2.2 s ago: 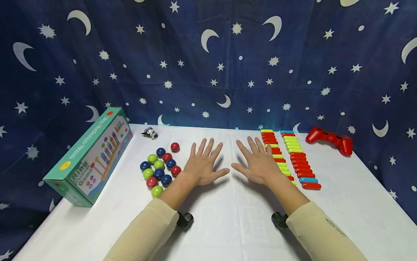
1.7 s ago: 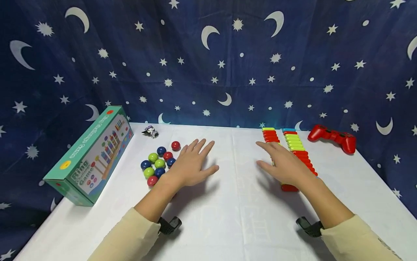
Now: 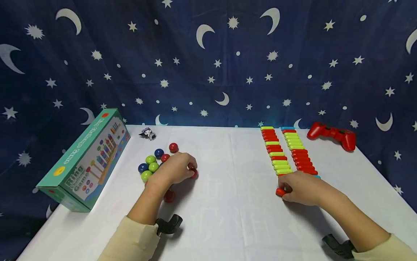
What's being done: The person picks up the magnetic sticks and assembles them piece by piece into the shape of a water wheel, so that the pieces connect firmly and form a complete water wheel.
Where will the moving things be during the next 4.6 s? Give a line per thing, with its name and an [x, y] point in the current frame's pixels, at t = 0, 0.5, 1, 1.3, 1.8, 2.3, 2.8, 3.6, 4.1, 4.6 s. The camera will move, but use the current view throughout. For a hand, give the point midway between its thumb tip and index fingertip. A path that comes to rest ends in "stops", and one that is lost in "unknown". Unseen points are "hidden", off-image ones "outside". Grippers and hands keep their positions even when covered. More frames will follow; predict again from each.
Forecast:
red magnetic ball: [194, 174] [213, 176] [227, 174] [230, 172] stops
red magnetic stick: [282, 192] [261, 176] [249, 169] [244, 167] [239, 168] [235, 162] [230, 160] stops
lime green magnetic stick: [289, 182] [289, 182] [289, 182] [289, 182] [289, 182] [289, 182] [289, 182] [289, 182] [282, 183] [280, 185]
left hand: [196, 173] [215, 176] [229, 174] [233, 172] [233, 171] [234, 172] stops
right hand: [282, 199] [261, 182] [249, 174] [244, 171] [241, 172] [235, 164] [238, 162] [286, 177] [289, 186] [288, 190]

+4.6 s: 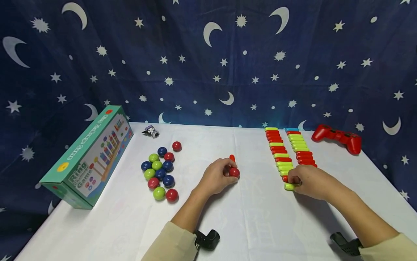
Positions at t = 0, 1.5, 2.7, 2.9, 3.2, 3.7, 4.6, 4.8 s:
lime green magnetic stick: [291, 187] [243, 165] [241, 165] [241, 165] [241, 165] [241, 165] [234, 160] [233, 158]
red magnetic stick: [286, 178] hidden [288, 179] [286, 181] [283, 182] [251, 175] [245, 165] [243, 165]
right hand: [293, 192] [247, 165] [291, 185] [289, 186] [283, 188] [251, 179] [245, 170] [243, 169]

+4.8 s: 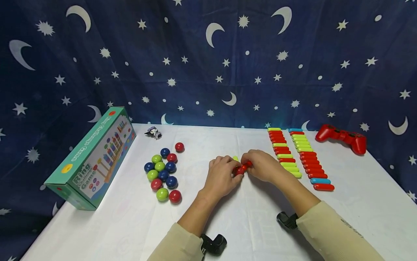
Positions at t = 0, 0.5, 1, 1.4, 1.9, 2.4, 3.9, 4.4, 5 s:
lime green magnetic stick: [296, 175] [292, 175] [289, 175] [289, 175] [281, 178] [255, 171] [244, 160] stops
lime green magnetic stick: [292, 170] [292, 170] [292, 170] [292, 170] [292, 170] [292, 170] hidden [286, 170] [257, 167]
right hand: [246, 169] [267, 169] [294, 178] [295, 180] [283, 184] [256, 175] [279, 168] [290, 176] [258, 173]

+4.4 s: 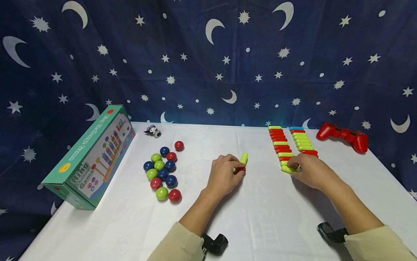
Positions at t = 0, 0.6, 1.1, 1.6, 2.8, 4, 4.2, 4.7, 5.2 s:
red magnetic stick: hidden hidden [239, 187] [249, 182] stops
lime green magnetic stick: [244, 159] [244, 158] [240, 157] hidden [232, 154] stops
lime green magnetic stick: [288, 170] [259, 167] [251, 164] [246, 161] stops
lime green magnetic stick: [285, 163] [285, 163] [285, 163] [285, 163] [287, 164] [253, 172] stops
right hand: [291, 175] [258, 172] [251, 168] [248, 163] [291, 169] [255, 176] [255, 175] stops

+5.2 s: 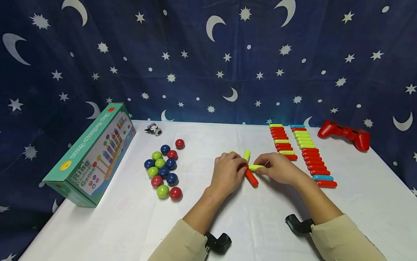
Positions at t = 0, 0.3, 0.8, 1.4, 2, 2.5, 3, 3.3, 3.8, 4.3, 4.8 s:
lime green magnetic stick: hidden hidden hidden hidden [235, 176] [240, 174] [249, 175] [250, 175] [249, 176] [248, 176] hidden
red magnetic stick: hidden hidden hidden [230, 163] [230, 166] [232, 165] [239, 171] [239, 171] [237, 171] [236, 171] [243, 172]
lime green magnetic stick: [231, 152] [231, 152] [232, 153] [239, 157] [237, 155] [236, 155] [232, 159] [233, 159] [232, 159] [231, 160] [232, 163]
lime green magnetic stick: [247, 157] [247, 157] [248, 157] [251, 159] [249, 159] [244, 155] [239, 152] [239, 152] [239, 152] [238, 152] [233, 152]
lime green magnetic stick: [257, 167] [257, 167] [257, 167] [254, 170] hidden hidden hidden hidden hidden hidden [247, 147]
red magnetic ball: [180, 144] [180, 144] [180, 144] [180, 144] [181, 144] [181, 143] [195, 146] [209, 151] [218, 155] [219, 156] [219, 166]
left hand: [248, 166] [248, 166] [248, 165] [240, 156] [186, 134] [181, 140] [196, 146] [211, 152] [220, 155] [220, 157] [204, 147]
right hand: [256, 171] [256, 170] [256, 169] [256, 171] [244, 167] [246, 164] [246, 165] [246, 165] [243, 164] stops

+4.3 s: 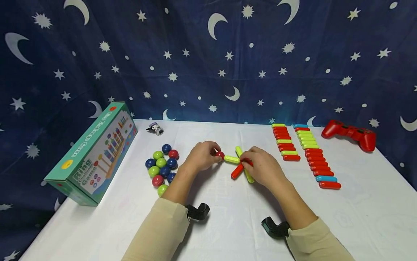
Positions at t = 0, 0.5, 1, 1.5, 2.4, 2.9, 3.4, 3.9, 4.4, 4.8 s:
red magnetic stick: [237, 171] [244, 172] [245, 172] [250, 173] [250, 175] [251, 174] hidden hidden hidden hidden
lime green magnetic stick: [232, 159] [233, 163] [234, 163] [236, 167] [236, 168] [238, 169] [239, 169] [241, 170] [241, 171] [247, 172]
lime green magnetic stick: [239, 152] [235, 152] [235, 152] [232, 156] [231, 158] [231, 159] [232, 160] [231, 164] [231, 163] [236, 168]
lime green magnetic stick: hidden [249, 147] [249, 146] [243, 148] [240, 149] [239, 150] [238, 150] [234, 152] [234, 152] [230, 155]
red magnetic ball: [220, 156] [221, 165] [221, 166] [226, 174] [227, 177] [229, 179] [232, 180] [239, 183] [239, 183] [255, 183]
red magnetic ball: [173, 154] [174, 155] [175, 155] [187, 154] [219, 156] [218, 158] [219, 160] [218, 166] [219, 167] [228, 177]
blue magnetic ball: [167, 149] [167, 149] [167, 149] [167, 149] [167, 149] [164, 143] [162, 140] [167, 144] [184, 148] [209, 153]
left hand: [222, 156] [206, 147] [175, 148] [190, 152] [218, 150] [169, 132] [160, 136] [166, 142] [183, 146] [207, 151]

